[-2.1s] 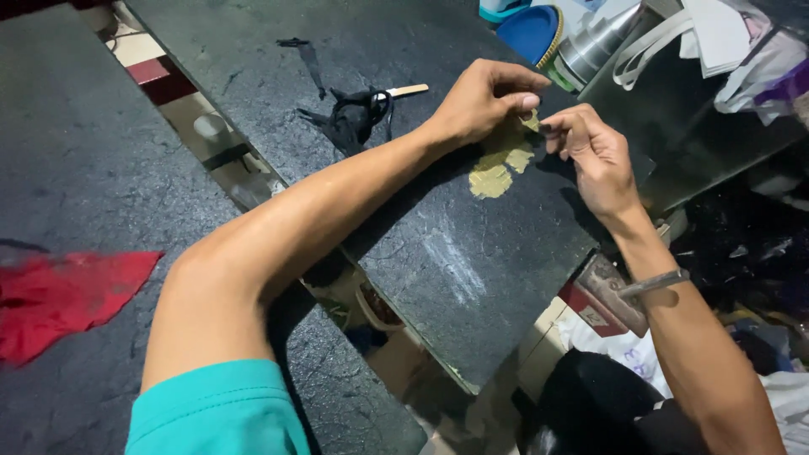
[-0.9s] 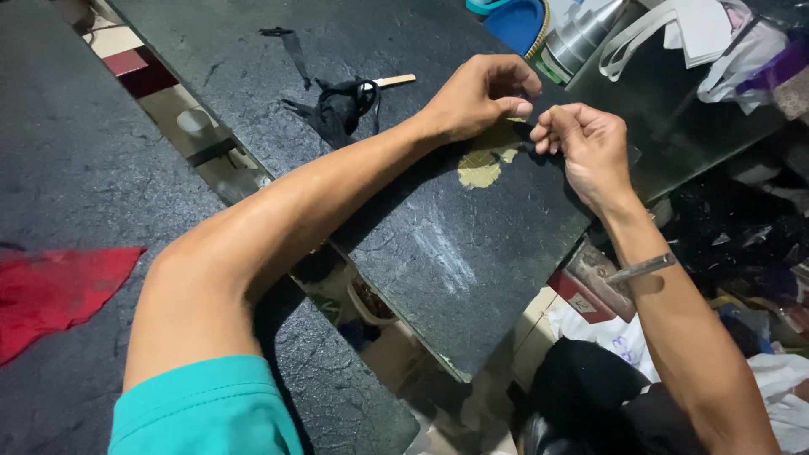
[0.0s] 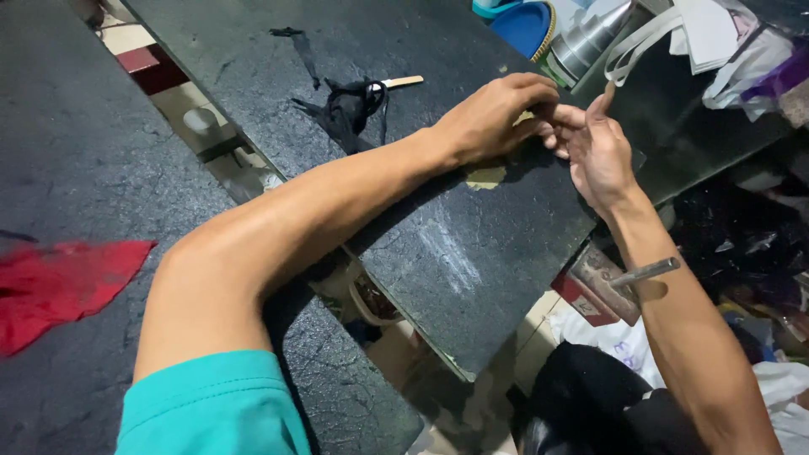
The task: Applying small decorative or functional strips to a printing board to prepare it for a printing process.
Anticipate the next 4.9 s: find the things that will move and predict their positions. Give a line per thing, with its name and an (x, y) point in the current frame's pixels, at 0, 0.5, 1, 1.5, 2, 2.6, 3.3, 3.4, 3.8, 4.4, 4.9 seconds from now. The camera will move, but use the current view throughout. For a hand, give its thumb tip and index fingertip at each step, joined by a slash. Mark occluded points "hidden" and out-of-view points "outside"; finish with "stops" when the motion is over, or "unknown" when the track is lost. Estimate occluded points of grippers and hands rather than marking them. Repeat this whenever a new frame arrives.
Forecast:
left hand: (546, 126)/(555, 104) (511, 149)/(561, 99) (506, 133)/(569, 72) (512, 20)/(505, 73) (496, 36)/(507, 37) (501, 42)/(510, 38) stops
right hand: (607, 96)/(532, 116) (634, 91)/(539, 128) (619, 92)/(552, 113) (544, 113)/(542, 125) (534, 118)/(524, 112) (539, 110)/(527, 120) (520, 122)/(516, 125) (519, 124)/(518, 125) (522, 122)/(526, 125) (522, 124)/(519, 127) (531, 126)/(527, 130)

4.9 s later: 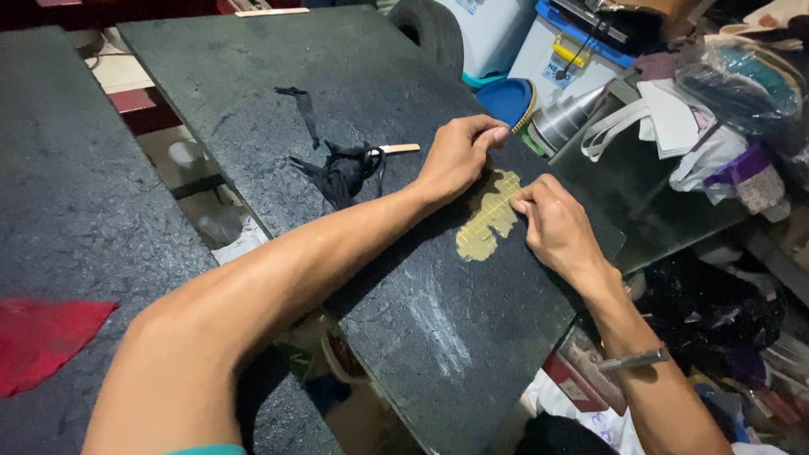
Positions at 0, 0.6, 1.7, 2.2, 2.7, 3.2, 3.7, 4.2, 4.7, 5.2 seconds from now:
left hand: (503, 126)/(508, 127) (505, 128)/(511, 129) (504, 133)/(511, 143) (505, 132)/(510, 142) (507, 131)/(512, 142) (512, 142)/(515, 151) (522, 138)/(508, 171) (525, 139)/(509, 171) (504, 163)/(509, 154) (587, 207)/(568, 214)

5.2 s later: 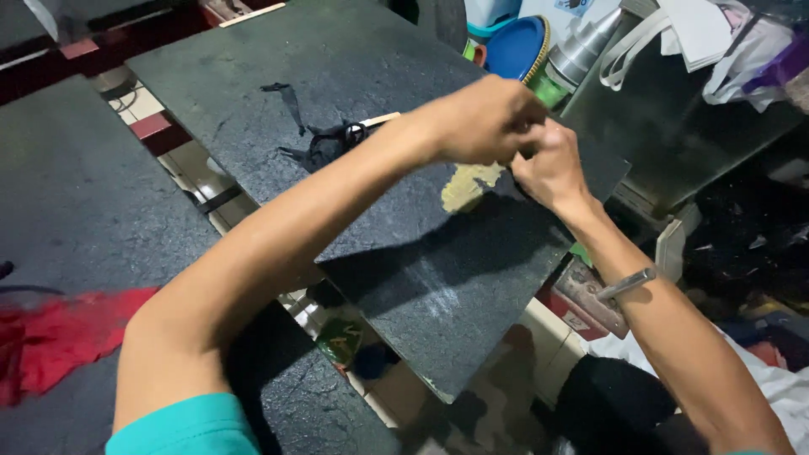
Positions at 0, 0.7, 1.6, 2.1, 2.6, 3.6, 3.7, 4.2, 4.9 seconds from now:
left hand: (545, 141)/(533, 152) (470, 220)/(478, 202) (499, 285)/(499, 255) (497, 282)/(502, 254) (488, 271)/(498, 242) stops
right hand: (502, 152)/(509, 148) (507, 143)/(510, 151) (504, 141)/(515, 154) (502, 143)/(513, 157) (500, 139)/(514, 157) (501, 139)/(516, 164) (509, 129)/(518, 159) (501, 140)/(525, 163) (489, 137)/(518, 155)

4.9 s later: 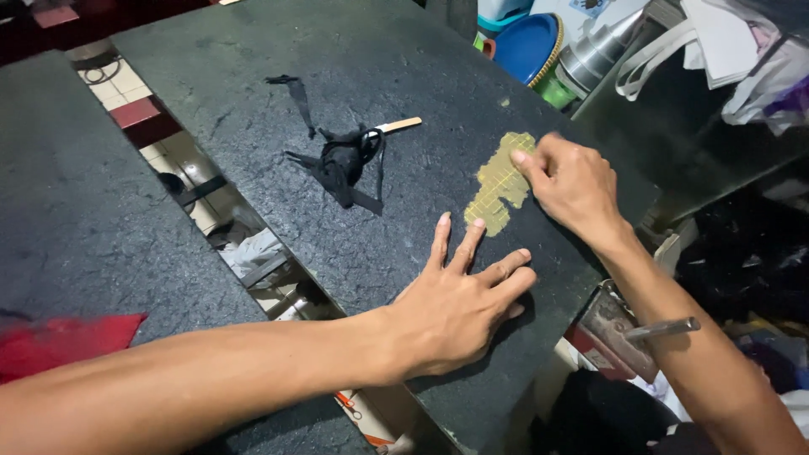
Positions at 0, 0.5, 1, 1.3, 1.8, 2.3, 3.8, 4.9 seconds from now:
small black wad of peeled coating: hidden hidden hidden hidden hidden hidden (484, 194) (516, 213)
left hand: (516, 308)/(530, 275) (514, 283)/(516, 251) (507, 283)/(507, 253) (508, 285)/(507, 253) (509, 286)/(507, 254) (508, 284)/(508, 253) (486, 209)/(488, 176) (525, 231)/(523, 196)
right hand: (519, 153)/(549, 175) (538, 151)/(554, 180) (530, 153)/(554, 182) (535, 153)/(557, 184) (529, 153)/(549, 179) (534, 155)/(557, 185) (540, 169)/(507, 200) (528, 199)/(494, 189)

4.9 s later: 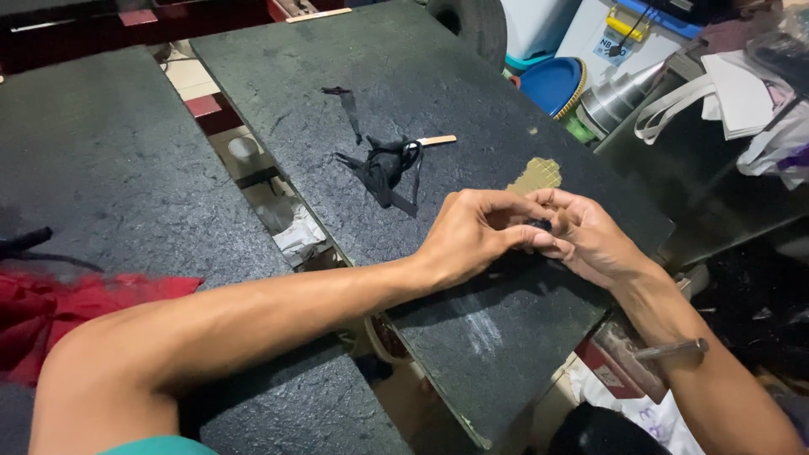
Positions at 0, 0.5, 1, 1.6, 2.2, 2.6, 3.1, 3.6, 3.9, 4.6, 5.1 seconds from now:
small black wad of peeled coating: (541, 225) hidden hidden (495, 181) (524, 195) (541, 203) (537, 211) (533, 219) (530, 216) (535, 213) (524, 210)
left hand: (550, 239)/(550, 208) (530, 190)/(517, 214) (505, 183)/(507, 181) (489, 152)/(503, 186) (530, 210)/(526, 182) (499, 173)/(497, 168) (492, 169)/(494, 173) (491, 174)/(495, 177) stops
right hand: (553, 213)/(519, 205) (582, 182)/(567, 188) (545, 216)/(539, 209) (544, 209)/(538, 202) (528, 219)/(522, 188) (550, 202)/(535, 179) (525, 212)/(524, 208) (535, 226)/(544, 226) (537, 220)/(527, 207) (532, 207)/(531, 197) (530, 215)/(516, 200)

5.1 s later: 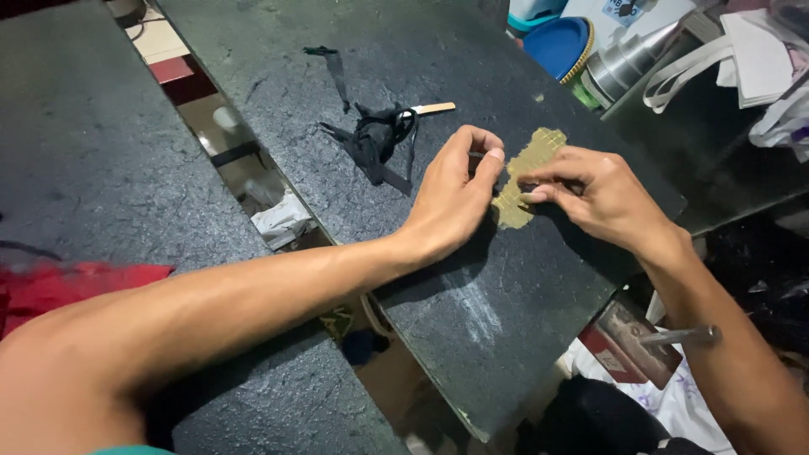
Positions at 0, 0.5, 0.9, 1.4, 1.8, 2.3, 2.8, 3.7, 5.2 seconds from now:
small black wad of peeled coating: (528, 188) (540, 199) (538, 198) (542, 191) (565, 176) (570, 195) (564, 190) (551, 179) hidden
left hand: (497, 152)/(502, 156) (496, 153)/(501, 151) (495, 153)/(501, 154) (495, 155)/(501, 156) (496, 154)/(503, 156) (497, 156)/(503, 156) (498, 156)/(501, 156) (540, 198)/(544, 159) (503, 148)/(514, 143)
right hand: (535, 194)/(520, 177) (535, 210)/(532, 183) (533, 206)/(526, 186) (533, 196)/(533, 193) (555, 187)/(562, 166) (535, 199)/(545, 193) (530, 208)/(534, 198) (552, 183)/(551, 163) (564, 199)/(543, 192)

